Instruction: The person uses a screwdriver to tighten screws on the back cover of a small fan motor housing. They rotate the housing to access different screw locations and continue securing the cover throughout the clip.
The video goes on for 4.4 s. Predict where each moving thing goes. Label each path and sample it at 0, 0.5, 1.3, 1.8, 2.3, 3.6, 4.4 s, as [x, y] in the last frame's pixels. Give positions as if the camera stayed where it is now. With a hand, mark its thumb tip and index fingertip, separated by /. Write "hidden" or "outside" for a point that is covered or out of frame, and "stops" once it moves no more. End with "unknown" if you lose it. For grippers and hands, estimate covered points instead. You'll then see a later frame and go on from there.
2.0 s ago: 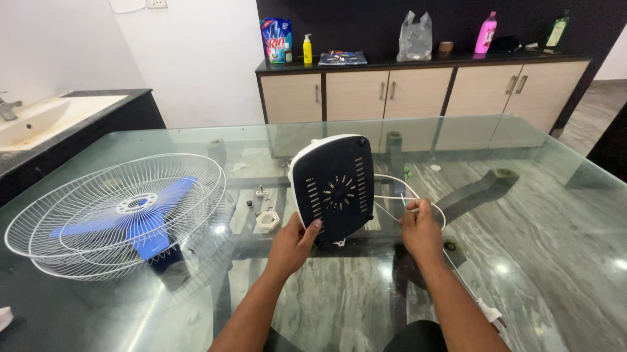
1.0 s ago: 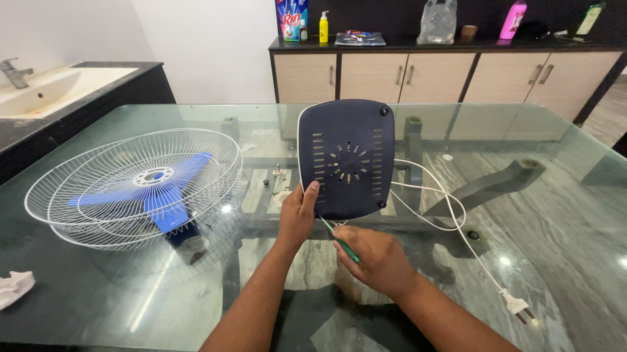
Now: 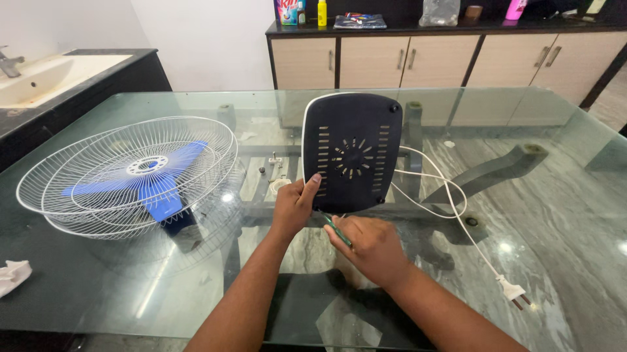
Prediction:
white fan body with black base cover: [352, 154] [310, 133] [317, 141] [320, 142] [321, 141] [328, 145] [323, 143]
green screwdriver: [337, 231] [391, 198] [389, 204] [390, 207] [388, 209] [390, 202] [385, 203]
left hand: [316, 176]/[319, 193] [274, 161]/[292, 175] [278, 164]/[291, 185] [281, 164]/[296, 182] [281, 164]/[297, 178] [291, 167]/[296, 185] [281, 164]/[297, 167]
right hand: [327, 232]/[336, 224] [381, 193]/[385, 186] [373, 194]/[380, 196] [374, 196]/[378, 200] [375, 199]/[377, 198] [374, 191]/[377, 199] [373, 202]/[378, 194]

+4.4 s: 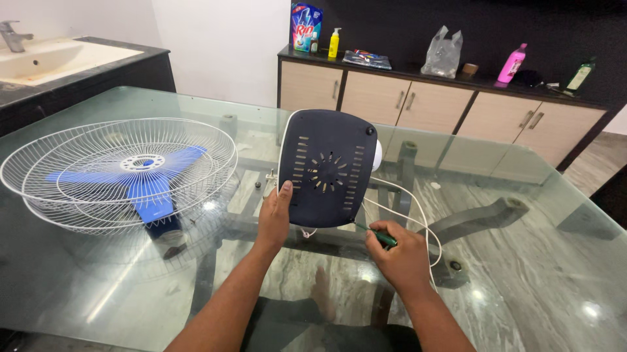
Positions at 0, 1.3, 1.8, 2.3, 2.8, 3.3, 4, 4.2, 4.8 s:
white fan body with black base cover: [328, 169] [330, 172] [330, 173] [332, 173] [340, 180] [329, 170] [354, 185] [365, 193] [361, 185]
green screwdriver: [380, 236] [379, 241] [378, 242] [378, 243] [376, 241] [406, 230] [428, 219] [422, 217] [429, 225]
left hand: [286, 183]/[299, 188] [288, 183]/[300, 191] [290, 186]/[299, 198] [292, 187]/[300, 200] [303, 193]/[307, 206] [292, 191]/[304, 204] [315, 206]/[324, 202] [332, 222]/[337, 217] [265, 179]/[269, 183]
right hand: [369, 233]/[374, 226] [369, 233]/[373, 235] [366, 233]/[372, 237] [365, 235]/[370, 238] [366, 230]/[372, 237] [394, 215]/[393, 226] [411, 212]/[420, 205] [408, 211]/[416, 202] [417, 216]/[420, 205]

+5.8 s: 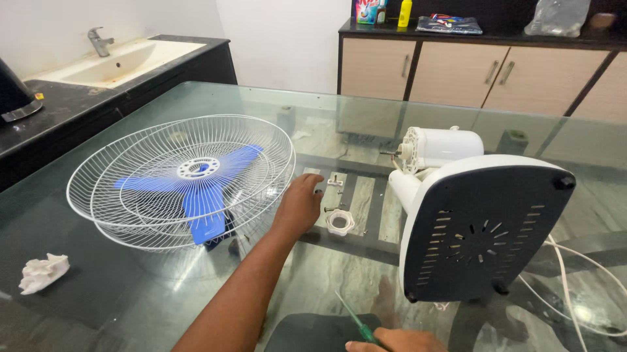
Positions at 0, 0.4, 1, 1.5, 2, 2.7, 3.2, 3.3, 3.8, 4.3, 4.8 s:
green screwdriver: [363, 329] [375, 319] [373, 322] [373, 323] [380, 323] [395, 298] [461, 282] [452, 280] [447, 267] [462, 280] [441, 278]
small black rubber foot: [318, 193] [318, 193] [318, 197] [314, 186] hidden hidden hidden [391, 260] stops
left hand: [320, 194]/[320, 179] [320, 204]/[323, 189] [317, 198]/[316, 194] [306, 185]/[311, 178] [314, 204]/[320, 193] [314, 206]/[317, 200] [394, 273]/[397, 259] [390, 280]/[395, 267] [398, 278]/[403, 266] [395, 275]/[397, 250] [397, 277]/[399, 262]
right hand: [361, 345]/[374, 350] outside/[364, 332] outside/[362, 336] outside/[360, 336] outside/[369, 337] [395, 333]/[386, 316] [426, 304]/[432, 291] [423, 309]/[425, 295] [422, 300]/[425, 291] [426, 305]/[432, 291] [419, 307]/[409, 291]

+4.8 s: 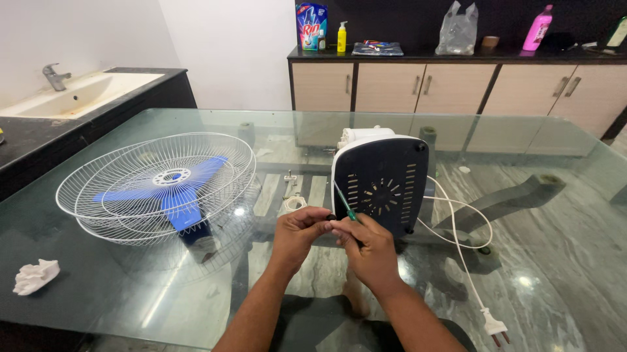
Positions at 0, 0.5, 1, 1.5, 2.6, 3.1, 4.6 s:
green screwdriver: [349, 209] [355, 202] [356, 204] [359, 201] [353, 205] [344, 208] [352, 202]
left hand: [329, 224]/[329, 213] [329, 223]/[332, 214] [331, 226]/[335, 216] [332, 228]/[336, 217] [323, 221]/[330, 223] stops
right hand: [338, 232]/[329, 220] [337, 227]/[336, 220] [337, 227]/[336, 214] [338, 227]/[341, 220] [337, 229]/[338, 221] [330, 235]/[332, 226] [339, 232]/[344, 228]

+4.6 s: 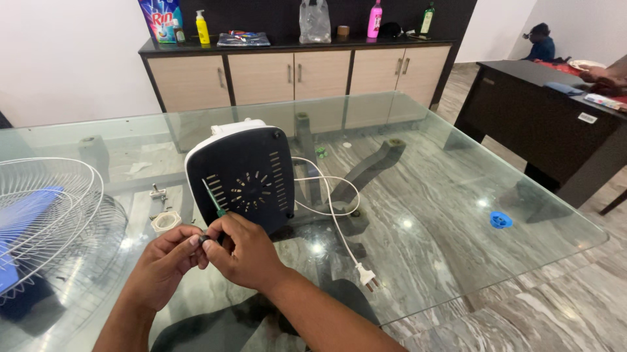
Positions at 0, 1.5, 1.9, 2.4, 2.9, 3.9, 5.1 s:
white fan body with black base cover: [242, 178] [255, 166] [240, 165] [245, 170] [246, 177] [248, 172] [246, 146]
green screwdriver: [218, 207] [220, 110] [227, 115] [241, 92] [223, 113] [237, 102] [256, 144]
small black rubber foot: [204, 240] [212, 129] [216, 133] [216, 127] [214, 127] [200, 112] [200, 112]
left hand: [192, 238]/[203, 238] [253, 197]/[244, 158] [245, 198]/[244, 167] [243, 193]/[247, 173] [242, 200]/[240, 176] [238, 202]/[195, 159] [147, 94]/[151, 59]
right hand: [208, 244]/[214, 238] [237, 155]/[236, 142] [234, 160]/[240, 145] [238, 150]/[234, 122] [225, 154]/[219, 125] [234, 148]/[228, 111] [275, 164]/[274, 161]

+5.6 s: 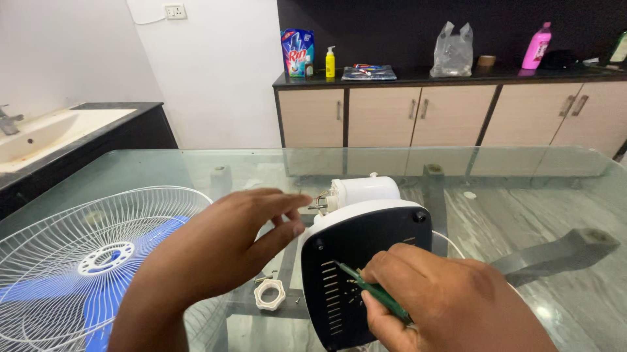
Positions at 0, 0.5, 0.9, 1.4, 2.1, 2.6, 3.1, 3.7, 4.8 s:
white fan body with black base cover: [362, 256] [354, 256] [360, 260] [359, 260] [359, 262] [357, 268] [355, 268] [360, 268] [363, 271]
green screwdriver: [374, 290] [364, 289] [373, 281] [368, 268] [373, 267] [371, 279] [367, 274] [372, 275] [376, 279]
small black rubber foot: [319, 245] [319, 245] [316, 245] [325, 241] [324, 241] [321, 247] [314, 246] [323, 249] [337, 254]
left hand: [306, 225]/[313, 200] [303, 257]/[325, 214] [316, 255]/[334, 238] [323, 250]/[334, 235] [316, 250]/[331, 232] [319, 256]/[331, 243] [316, 252]/[331, 237] [320, 251]/[333, 238] [323, 254]/[334, 234]
right hand: [370, 304]/[380, 285] [369, 308]/[390, 294] [377, 296]/[400, 287] [366, 290]/[388, 270] [372, 290]/[395, 275] [375, 297]/[398, 285] [365, 297]/[384, 278] [374, 298]/[391, 279] [374, 295]/[398, 283]

